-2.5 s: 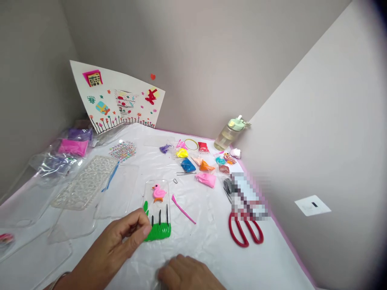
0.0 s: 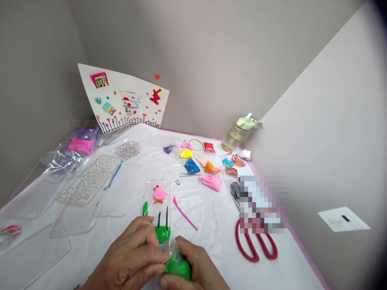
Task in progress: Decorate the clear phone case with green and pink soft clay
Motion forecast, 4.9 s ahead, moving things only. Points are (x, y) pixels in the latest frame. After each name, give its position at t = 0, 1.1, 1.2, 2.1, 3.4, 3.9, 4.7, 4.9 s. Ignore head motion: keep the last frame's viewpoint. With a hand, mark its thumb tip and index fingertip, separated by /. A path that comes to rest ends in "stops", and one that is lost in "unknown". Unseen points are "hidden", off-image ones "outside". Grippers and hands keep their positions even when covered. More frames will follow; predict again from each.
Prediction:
bag of green clay: (177, 264) (180, 254) (180, 255) (160, 271) (155, 274) (150, 269) (216, 156) (216, 156)
left hand: (159, 264)/(169, 265) (157, 259)/(161, 264) (156, 252)/(158, 245) (160, 248)/(158, 258) (159, 249)/(155, 265) (155, 237)/(151, 249) (155, 239)/(160, 239) (156, 240)/(160, 242)
right hand: (157, 289)/(168, 271) (160, 271)/(179, 259) (162, 265)/(179, 256) (170, 255)/(171, 259) (168, 254)/(173, 267) (167, 255)/(166, 259) (233, 146)/(226, 152) (207, 168)/(208, 164)

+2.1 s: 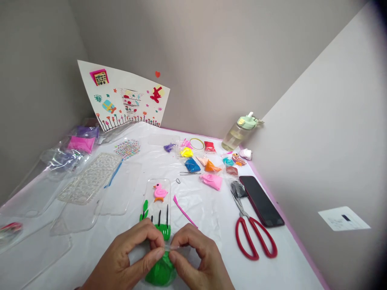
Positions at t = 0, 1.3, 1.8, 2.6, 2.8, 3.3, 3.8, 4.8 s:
bag of green clay: (161, 268) (156, 272) (151, 267) (217, 155) stops
bag of pink clay: (212, 180) (212, 180) (212, 180) (212, 180) (212, 180) (197, 201) (172, 248) (169, 253)
left hand: (161, 246)/(159, 256) (160, 247)/(156, 262) (156, 235)/(152, 247) (156, 237)/(161, 237) (156, 238)/(160, 240) (149, 228)/(153, 228) (161, 240)/(157, 251) (160, 258)/(169, 251)
right hand: (170, 253)/(172, 257) (169, 252)/(174, 265) (168, 253)/(167, 257) (234, 145)/(227, 150) (207, 167)/(209, 163) (196, 209)/(194, 195) (169, 252)/(175, 251) (166, 253)/(169, 265)

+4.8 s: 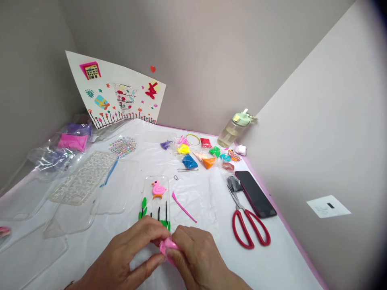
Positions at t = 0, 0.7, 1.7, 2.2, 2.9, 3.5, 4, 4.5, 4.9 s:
bag of pink clay: (170, 247) (175, 249) (176, 247) (193, 285) outside stops
lump of pink clay: hidden hidden (157, 237) (149, 238) (157, 233) (171, 245) (171, 245) (168, 244) (168, 244)
left hand: (161, 253)/(170, 246) (162, 249)/(170, 249) (161, 246)/(172, 235) (154, 234)/(154, 240) (159, 230)/(164, 215) (164, 248)/(169, 245) (161, 250)/(170, 251) (158, 246)/(165, 248) (160, 247)/(166, 250)
right hand: (168, 247)/(170, 259) (177, 256)/(175, 253) (180, 247)/(165, 229) outside (171, 258)/(170, 249) (166, 249)/(163, 251) (161, 248)/(169, 250) (160, 250)/(168, 248) (161, 252)/(167, 248)

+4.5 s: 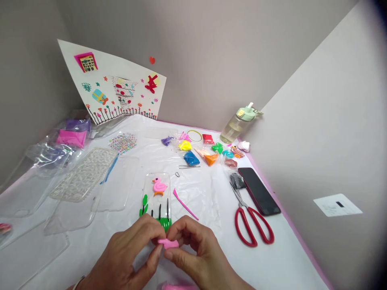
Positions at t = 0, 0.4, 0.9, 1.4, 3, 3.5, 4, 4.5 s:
lump of pink clay: (169, 243) (169, 242) (162, 241) (182, 254) (183, 249) stops
small pink clay petal: hidden hidden hidden (154, 245) (137, 209) (136, 213) (135, 217) (134, 221)
left hand: (159, 245)/(166, 247) (161, 246)/(167, 249) (167, 243)/(163, 252) (159, 241)/(152, 252) (143, 211)/(144, 199) (148, 217)/(156, 204) (118, 192)/(157, 194) (107, 190)/(154, 189)
right hand: (161, 250)/(169, 248) (162, 251)/(168, 247) (166, 253)/(163, 246) (171, 254)/(174, 261) unknown

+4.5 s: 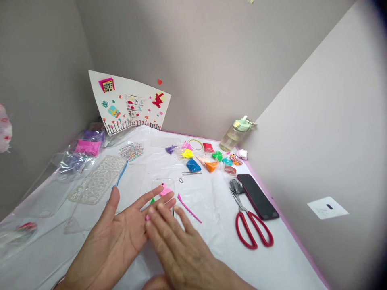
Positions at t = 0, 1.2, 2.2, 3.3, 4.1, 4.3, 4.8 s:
small pink clay petal: (148, 217) hidden (170, 222) (169, 224) (167, 222) (166, 223) (160, 207)
left hand: (125, 190)/(163, 191) (126, 193)/(165, 193) (168, 230)/(170, 218) (169, 226)/(167, 229) (167, 225)/(167, 224) (165, 223)/(166, 223) (158, 205)/(159, 210)
right hand: outside/(145, 225) (139, 282)/(140, 235) (170, 221)/(170, 222) (167, 225)/(169, 229) (166, 223)/(165, 228) (166, 227)/(165, 229) (174, 218)/(172, 221)

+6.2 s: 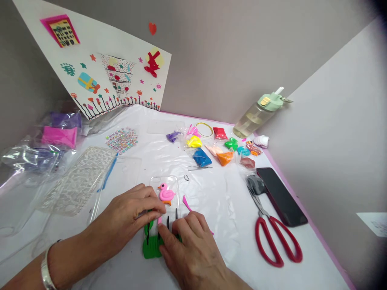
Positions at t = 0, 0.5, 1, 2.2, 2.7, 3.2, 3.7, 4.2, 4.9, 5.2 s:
left hand: (160, 209)/(165, 217) (156, 199)/(157, 202) (155, 198)/(156, 202) (148, 195)/(153, 194) stops
right hand: (165, 238)/(159, 231) (157, 244)/(158, 230) (158, 246)/(158, 230) (172, 242)/(159, 242) (173, 237)/(157, 234) (175, 238)/(161, 240) (171, 242)/(160, 244) (172, 244)/(163, 252) (175, 241)/(161, 245) (175, 237)/(158, 236)

